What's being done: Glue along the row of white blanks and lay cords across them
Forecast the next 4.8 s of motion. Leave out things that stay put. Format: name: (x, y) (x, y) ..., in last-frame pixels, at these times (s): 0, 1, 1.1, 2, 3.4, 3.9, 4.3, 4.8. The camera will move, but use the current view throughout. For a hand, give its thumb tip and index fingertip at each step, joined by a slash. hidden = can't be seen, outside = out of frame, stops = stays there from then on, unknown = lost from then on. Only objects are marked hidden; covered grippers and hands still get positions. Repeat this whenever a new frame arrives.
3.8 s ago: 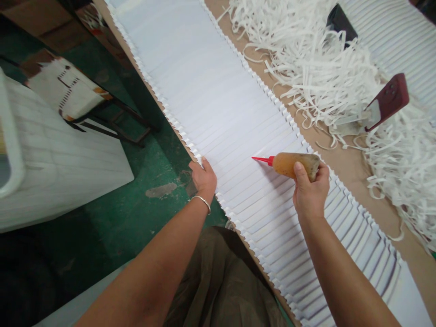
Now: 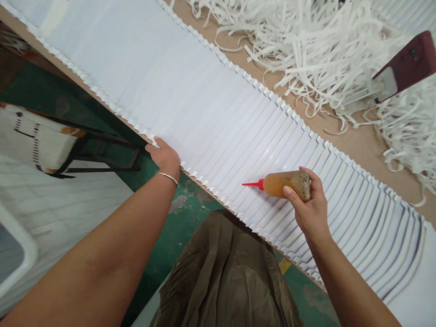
amber glue bottle with red nozzle: (282, 184) (336, 122) (332, 116) hidden (328, 112) (318, 111) (298, 137) (275, 167)
right hand: (285, 189)/(301, 170) (347, 115)/(358, 113) (342, 109)/(354, 109) unknown

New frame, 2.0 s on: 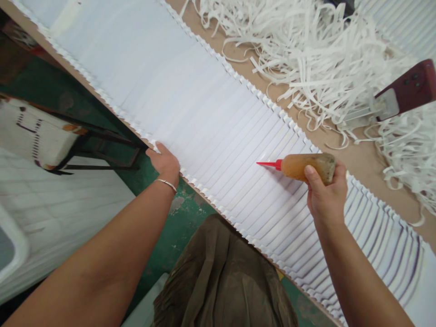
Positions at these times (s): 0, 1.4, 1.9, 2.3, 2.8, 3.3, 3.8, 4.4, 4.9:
amber glue bottle with red nozzle: hidden (331, 130) (321, 128) (300, 153) (276, 182) (255, 203) (326, 133) (313, 119) (290, 149)

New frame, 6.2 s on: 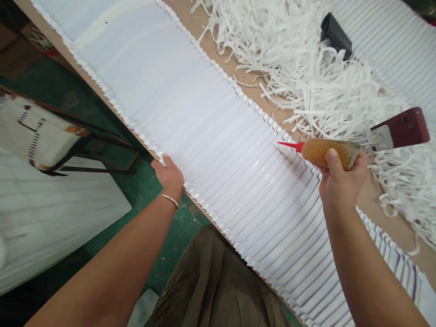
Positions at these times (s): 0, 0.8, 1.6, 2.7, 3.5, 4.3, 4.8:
amber glue bottle with red nozzle: (276, 187) (305, 149) (258, 197) (310, 136) (285, 159) (239, 200) hidden

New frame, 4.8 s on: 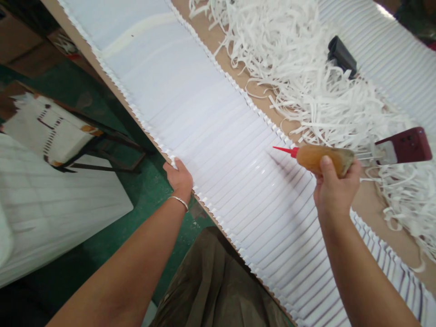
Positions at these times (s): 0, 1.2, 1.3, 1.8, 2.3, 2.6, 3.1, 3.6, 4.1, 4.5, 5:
amber glue bottle with red nozzle: hidden (288, 161) (280, 166) (253, 188) (255, 196) (313, 148) (302, 135) (291, 145) (262, 171) (234, 191) (303, 141)

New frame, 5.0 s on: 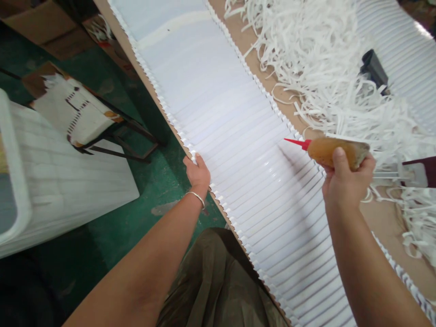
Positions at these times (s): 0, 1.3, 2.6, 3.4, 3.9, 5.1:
amber glue bottle with red nozzle: (333, 153) (292, 162) (332, 143) (314, 136) (288, 152) (324, 140)
right hand: (333, 154)/(356, 149) (297, 161)/(311, 155) (331, 144)/(357, 139) (323, 129)/(331, 132) (292, 152)/(306, 146) (325, 140)/(345, 135)

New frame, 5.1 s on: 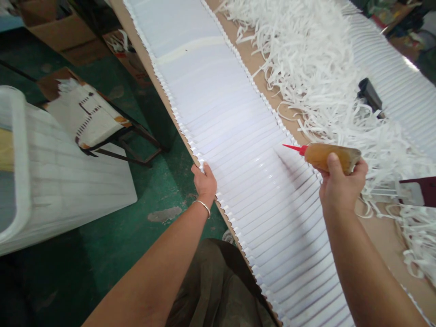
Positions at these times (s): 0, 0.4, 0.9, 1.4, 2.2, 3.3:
amber glue bottle with red nozzle: (328, 157) (319, 144) (309, 145) (287, 159) (248, 178) (341, 287)
left hand: (205, 164)/(200, 165) (204, 164)/(200, 164) (205, 164)/(200, 165) (204, 164)/(200, 165) (202, 166)/(200, 165) (199, 174)/(192, 167)
right hand: (329, 157)/(347, 153) (328, 137)/(335, 143) (316, 139)/(325, 143) (292, 156)/(304, 154) (245, 184)/(264, 166) (352, 286)/(322, 273)

